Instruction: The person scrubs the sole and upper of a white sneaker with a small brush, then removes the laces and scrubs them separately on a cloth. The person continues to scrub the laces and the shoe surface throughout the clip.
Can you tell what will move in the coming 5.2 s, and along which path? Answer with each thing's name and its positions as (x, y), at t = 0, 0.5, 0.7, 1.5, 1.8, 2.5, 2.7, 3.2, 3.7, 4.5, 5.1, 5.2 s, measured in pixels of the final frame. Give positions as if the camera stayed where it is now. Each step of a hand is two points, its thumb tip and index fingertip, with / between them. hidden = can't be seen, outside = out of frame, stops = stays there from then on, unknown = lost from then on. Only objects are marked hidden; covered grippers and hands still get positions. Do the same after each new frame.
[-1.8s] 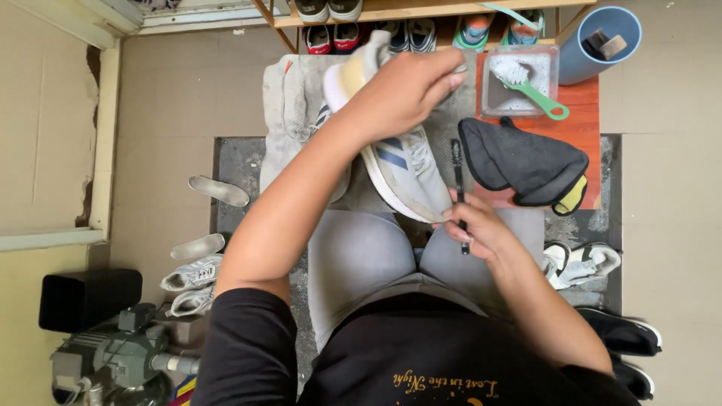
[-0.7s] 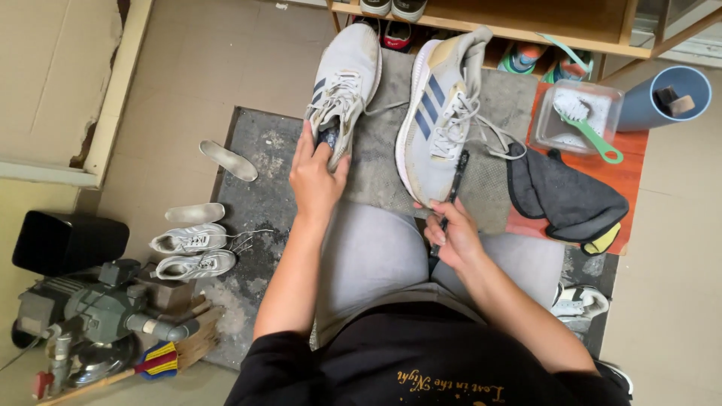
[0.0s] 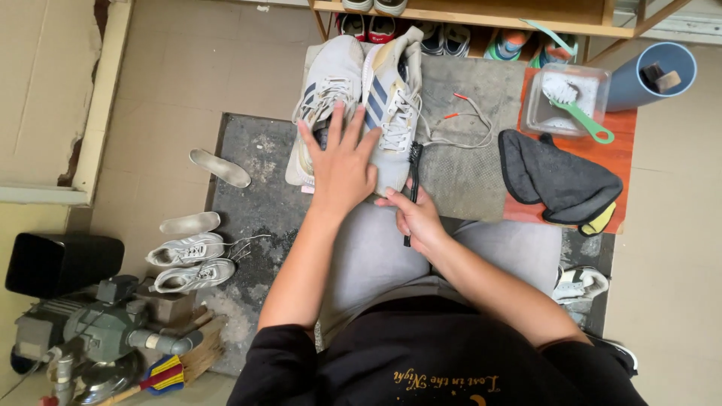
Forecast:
small black brush: (412, 192) (473, 147) (467, 143) (502, 59) (471, 142) (487, 136) (498, 126) (483, 140) (530, 104) (566, 124) (570, 126) (575, 118)
white shoelace with orange tips: (465, 126) (465, 126) (462, 122) (473, 99) (474, 96) stops
left hand: (363, 163)/(379, 131) (400, 153)/(411, 98) (412, 138)/(423, 100) (418, 150)/(417, 145) (419, 160)/(421, 144) (430, 178)/(421, 153) stops
right hand: (387, 189)/(399, 182) (461, 164)/(468, 139) (465, 149)/(465, 142) (500, 74)/(505, 42) (471, 147)/(464, 137) (482, 142)/(472, 134) (493, 131)/(489, 129) (477, 139)/(478, 143) (531, 111)/(538, 108) (565, 124)/(567, 131) (579, 130)/(581, 130) (589, 125)/(585, 122)

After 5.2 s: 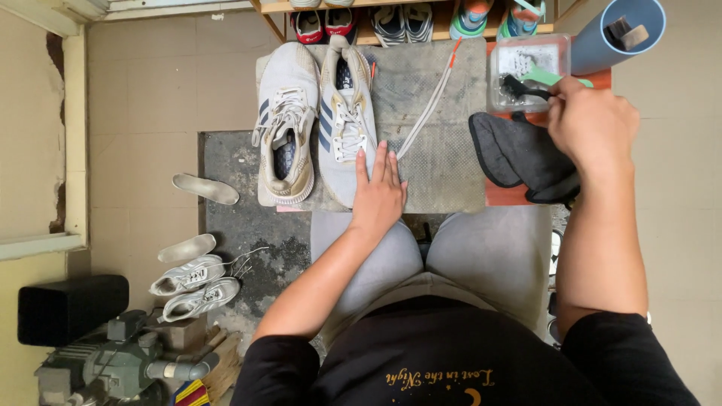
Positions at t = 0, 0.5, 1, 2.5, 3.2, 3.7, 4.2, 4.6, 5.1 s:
small black brush: (546, 96) (455, 134) (452, 108) (455, 134) (446, 140) (462, 133) (455, 141) (448, 146) (462, 135)
right hand: (561, 102)/(558, 98) (449, 132)/(450, 129) (440, 115)/(445, 103) (444, 134)/(457, 137) (427, 146)/(439, 148) (443, 130)/(459, 135) (435, 136)/(452, 143) (429, 137)/(446, 142) (441, 131)/(455, 133)

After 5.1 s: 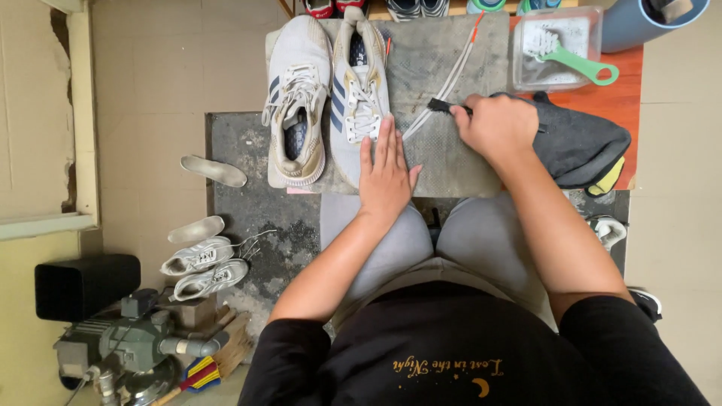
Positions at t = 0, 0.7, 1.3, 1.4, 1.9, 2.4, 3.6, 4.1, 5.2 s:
small black brush: (479, 116) (458, 90) (459, 82) (455, 85) (467, 69) (483, 61) (492, 133) (463, 139) (486, 124)
white shoelace with orange tips: (447, 83) (444, 86) (427, 112) (422, 117) (426, 115) (438, 98) (444, 99) (445, 103) (446, 106)
left hand: (422, 164)/(398, 131) (424, 166)/(399, 129) (423, 166)/(402, 128) (425, 166)/(404, 129) (425, 166)/(403, 129) (425, 167)/(403, 129) (425, 169)/(423, 129) (433, 176)/(419, 145) (434, 175)/(420, 145)
right hand: (458, 111)/(472, 113) (424, 114)/(442, 104) (430, 103)/(448, 105) (422, 113)/(437, 113) (433, 96)/(444, 91) (455, 75)/(466, 66) (477, 132)/(469, 114) (445, 133)/(433, 125) (468, 120)/(451, 103)

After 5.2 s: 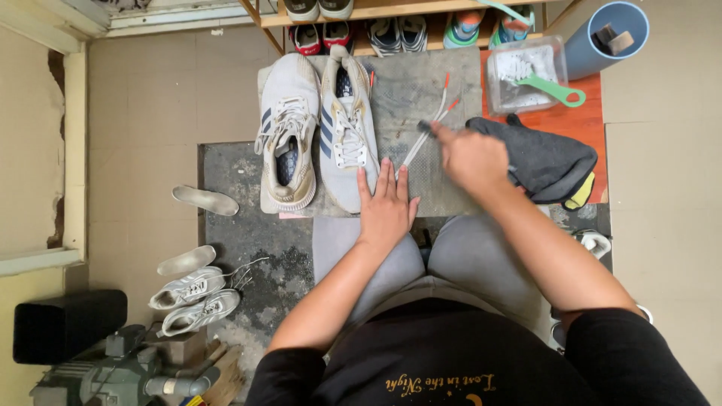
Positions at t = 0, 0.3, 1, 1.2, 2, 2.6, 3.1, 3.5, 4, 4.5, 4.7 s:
small black brush: (465, 147) (482, 127) (459, 148) (439, 137) (467, 123) (456, 158) (480, 140) (479, 150) (472, 157) (454, 168) (472, 151)
white shoelace with orange tips: (426, 131) (429, 130) (414, 152) (412, 159) (420, 150) (422, 149) (421, 152) (423, 150) (427, 149) stops
left hand: (420, 196)/(405, 168) (420, 197)/(404, 169) (401, 191)/(401, 175) (400, 191)/(398, 185) (394, 193)/(401, 183) (397, 191)/(401, 188) (398, 190)/(400, 190) stops
right hand: (448, 144)/(431, 129) (476, 127)/(468, 102) (434, 149)/(443, 129) (413, 146)/(423, 125) (446, 126)/(459, 107) (430, 164)/(433, 161) (458, 137)/(460, 136) (456, 144)/(455, 134) (449, 148)/(447, 142) (430, 167)/(437, 167) (444, 146)/(455, 147)

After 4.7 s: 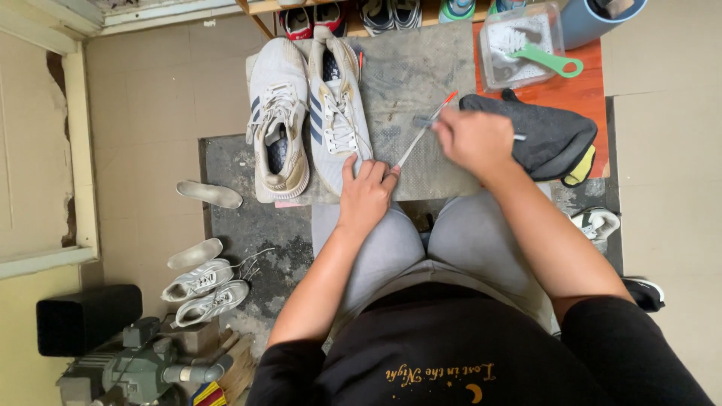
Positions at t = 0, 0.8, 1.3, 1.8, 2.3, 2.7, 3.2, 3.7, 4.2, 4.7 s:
small black brush: (468, 130) (460, 160) (494, 123) (459, 155) (492, 102) (467, 126) (489, 123) (466, 142) (499, 122) (544, 87)
left hand: (397, 172)/(394, 175) (391, 178)/(402, 172) (392, 179)/(402, 171) (392, 180)/(402, 172) (390, 177)/(405, 168) (395, 177)/(404, 170) (392, 179)/(402, 172) (392, 178)/(404, 170) (393, 180)/(403, 172) (382, 181)/(401, 166)
right hand: (438, 126)/(450, 126) (427, 161)/(442, 162) (465, 113)/(480, 113) (428, 154)/(442, 156) (454, 114)/(466, 113) (430, 140)/(444, 139) (455, 123)/(465, 124) (432, 148)/(445, 150) (465, 118)/(480, 120) (531, 76)/(541, 67)

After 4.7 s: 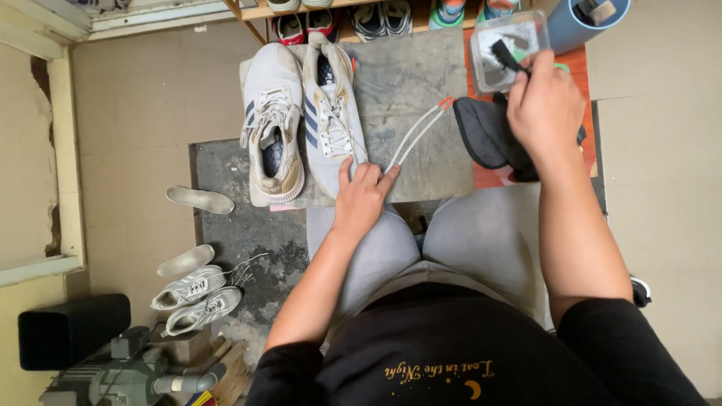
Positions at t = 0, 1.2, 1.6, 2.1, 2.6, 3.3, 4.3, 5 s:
small black brush: (535, 88) (464, 135) (474, 127) (439, 166) (485, 123) (484, 127) (461, 152) (438, 174)
left hand: (377, 181)/(396, 166) (385, 176)/(384, 174) (385, 181)/(383, 181) stops
right hand: (523, 77)/(532, 68) (448, 128)/(455, 130) (451, 119)/(461, 120) (410, 163)/(425, 165) (456, 114)/(474, 114) (454, 116)/(469, 119) (431, 139)/(450, 144) (405, 171)/(420, 171)

